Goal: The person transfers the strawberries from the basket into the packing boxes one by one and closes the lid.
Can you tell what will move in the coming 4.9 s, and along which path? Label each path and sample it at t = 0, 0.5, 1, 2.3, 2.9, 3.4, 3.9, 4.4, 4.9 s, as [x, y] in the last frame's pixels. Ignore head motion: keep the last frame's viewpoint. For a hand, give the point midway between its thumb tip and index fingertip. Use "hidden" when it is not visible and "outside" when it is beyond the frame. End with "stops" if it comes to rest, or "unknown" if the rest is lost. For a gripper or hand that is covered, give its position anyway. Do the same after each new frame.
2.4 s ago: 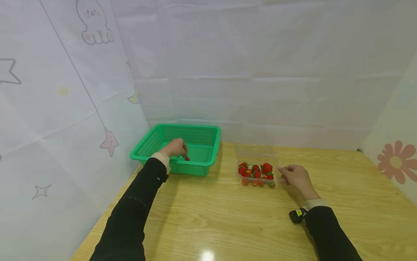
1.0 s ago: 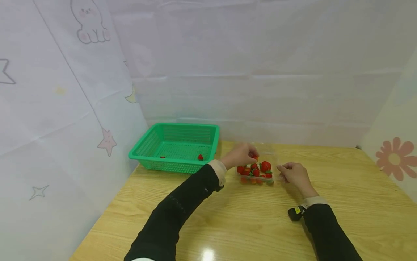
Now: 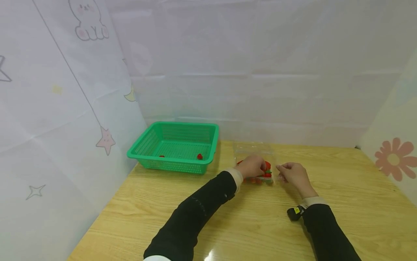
small red strawberry with stem: [200, 157] [200, 157] [200, 157] [200, 157] hidden hidden hidden hidden [219, 137]
left hand: [269, 175] [270, 175] [270, 173] [211, 144] [210, 157] [207, 159] [204, 157] [207, 154] [227, 142]

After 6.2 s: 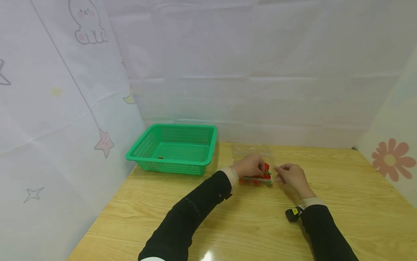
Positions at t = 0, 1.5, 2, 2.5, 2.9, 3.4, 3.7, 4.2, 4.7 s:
left hand: [269, 175] [266, 172] [236, 152] [194, 144] [175, 147] [169, 156] stops

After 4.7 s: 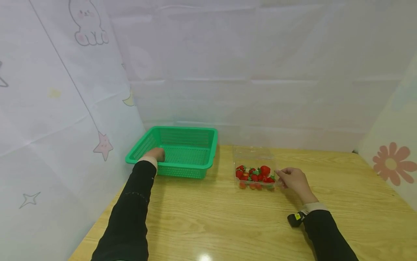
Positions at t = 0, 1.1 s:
left hand: [167, 160] [189, 147]

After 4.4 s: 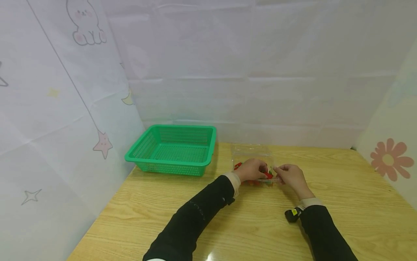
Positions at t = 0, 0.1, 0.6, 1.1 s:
left hand: [274, 176] [273, 176] [265, 168] [233, 153]

